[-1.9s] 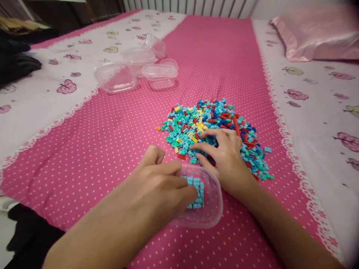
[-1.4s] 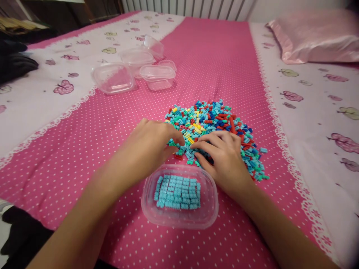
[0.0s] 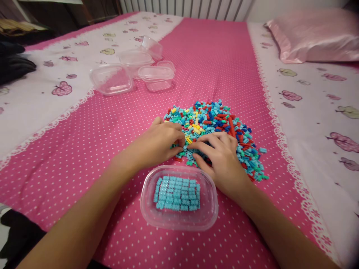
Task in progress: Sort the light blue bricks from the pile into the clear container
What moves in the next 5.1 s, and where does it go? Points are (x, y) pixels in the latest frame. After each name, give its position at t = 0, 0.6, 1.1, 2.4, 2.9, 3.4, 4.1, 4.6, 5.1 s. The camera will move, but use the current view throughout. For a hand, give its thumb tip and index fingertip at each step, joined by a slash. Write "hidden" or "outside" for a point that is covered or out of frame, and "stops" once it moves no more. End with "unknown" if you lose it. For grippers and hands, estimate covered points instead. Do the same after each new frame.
small light blue brick: hidden (193, 147) (193, 153) (180, 167) hidden hidden hidden hidden hidden
small light blue brick: hidden hidden hidden hidden (196, 148) (196, 149) (196, 149) (195, 152) (195, 163)
left hand: (181, 148)/(181, 151) (189, 151)/(186, 154) (191, 154)/(184, 157) (184, 160)/(173, 170) (178, 186)/(164, 205) (177, 179)/(165, 204) (171, 174)/(164, 198) (176, 167)/(173, 182) (191, 160)/(190, 166)
right hand: (194, 152)/(188, 149) (198, 149)/(193, 152) (193, 154)/(189, 151) (199, 152)/(196, 147) (198, 150)/(193, 146) (198, 150)/(192, 147) (199, 151)/(192, 148) (196, 154)/(195, 151) (192, 163)/(193, 164)

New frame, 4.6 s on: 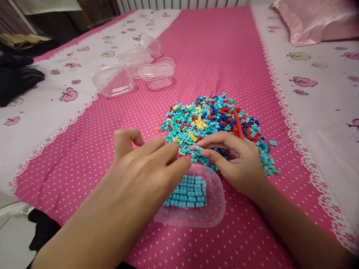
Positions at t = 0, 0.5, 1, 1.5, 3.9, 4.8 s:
small light blue brick: (199, 149) (199, 160) hidden hidden hidden hidden
left hand: (179, 164)/(177, 179) (194, 156)/(194, 163) unknown
right hand: (200, 150)/(198, 147) (195, 160)/(197, 161) (198, 153)/(194, 156) (204, 145)/(200, 153) (193, 155)/(192, 155) (203, 151)/(201, 143)

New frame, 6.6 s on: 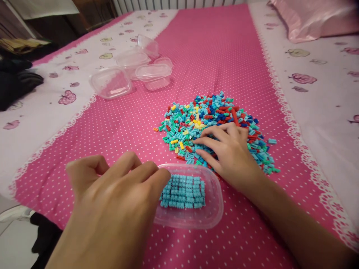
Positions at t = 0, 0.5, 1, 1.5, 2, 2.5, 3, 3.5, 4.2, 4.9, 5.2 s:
left hand: (156, 180)/(161, 185) (160, 172)/(163, 179) (182, 154)/(189, 157) (185, 154)/(185, 161) (177, 171)/(179, 182) (172, 186)/(169, 200) (169, 181)/(165, 197) (165, 181)/(162, 194) (161, 179)/(163, 194) (166, 175)/(168, 182) (179, 161)/(180, 171)
right hand: (197, 148)/(194, 144) (203, 143)/(199, 148) (192, 160)/(188, 163) (192, 158)/(188, 161) (194, 154)/(192, 149) (203, 145)/(194, 145) (205, 142)/(194, 143) (209, 139)/(198, 139) (199, 148)/(198, 151) (198, 151)/(199, 153) (196, 153)/(203, 159)

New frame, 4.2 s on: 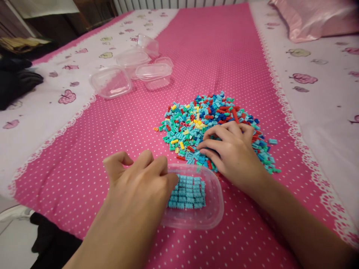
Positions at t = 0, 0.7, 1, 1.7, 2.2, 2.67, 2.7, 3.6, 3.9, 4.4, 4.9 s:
small light blue brick: hidden hidden (197, 155) (192, 171) hidden hidden hidden hidden hidden hidden hidden
left hand: (162, 179)/(163, 194) (167, 175)/(168, 182) (180, 161)/(180, 171) (184, 168)/(184, 180) (172, 183)/(175, 195) (171, 182)/(174, 197) (172, 183)/(176, 198) (185, 219)/(181, 210) (182, 214)/(183, 210) (180, 209)/(187, 198) (178, 207)/(187, 202)
right hand: (200, 148)/(199, 151) (199, 151)/(199, 153) (197, 153)/(204, 160) (192, 176)/(200, 171) (206, 170)/(191, 156) (203, 170)/(191, 157) (204, 169)/(191, 157) (207, 159)/(191, 156) (206, 160)/(190, 157) (204, 160)/(190, 158) (203, 160)/(189, 157)

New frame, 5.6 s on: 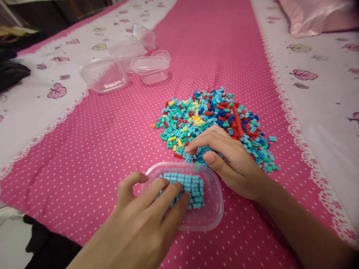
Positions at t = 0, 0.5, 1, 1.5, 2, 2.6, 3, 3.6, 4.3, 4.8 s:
left hand: (179, 209)/(188, 207) (178, 202)/(187, 183) (180, 210)/(180, 204) (197, 217)/(197, 205) (193, 213)/(195, 210) (195, 215)/(200, 210) (175, 226)/(181, 190) (181, 229)/(181, 214) (187, 260)/(190, 213) outside/(196, 211)
right hand: (200, 160)/(188, 158) (200, 161)/(188, 158) (199, 159)/(187, 157) (199, 158)/(187, 157) (199, 159)/(187, 158) (197, 161)/(187, 158) (195, 151)/(189, 151) (198, 145)/(190, 144) (197, 151)/(193, 147) (196, 150)/(191, 147)

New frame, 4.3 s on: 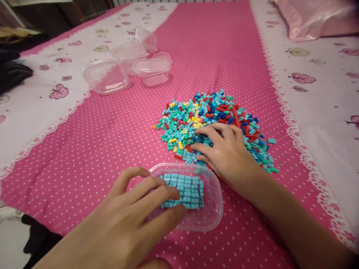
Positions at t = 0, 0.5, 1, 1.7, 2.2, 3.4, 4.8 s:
small light blue brick: hidden hidden (192, 153) (191, 162) hidden hidden hidden
left hand: (187, 260)/(190, 214) outside/(196, 212) (184, 167)/(184, 169) (188, 161)/(194, 163) (180, 179)/(185, 196) (176, 180)/(184, 194) (180, 164)/(186, 162)
right hand: (197, 153)/(193, 148) (196, 151)/(191, 148) (194, 153)/(193, 148) (190, 166)/(191, 147) (192, 156)/(190, 144) (192, 156)/(187, 146) (199, 146)/(195, 144)

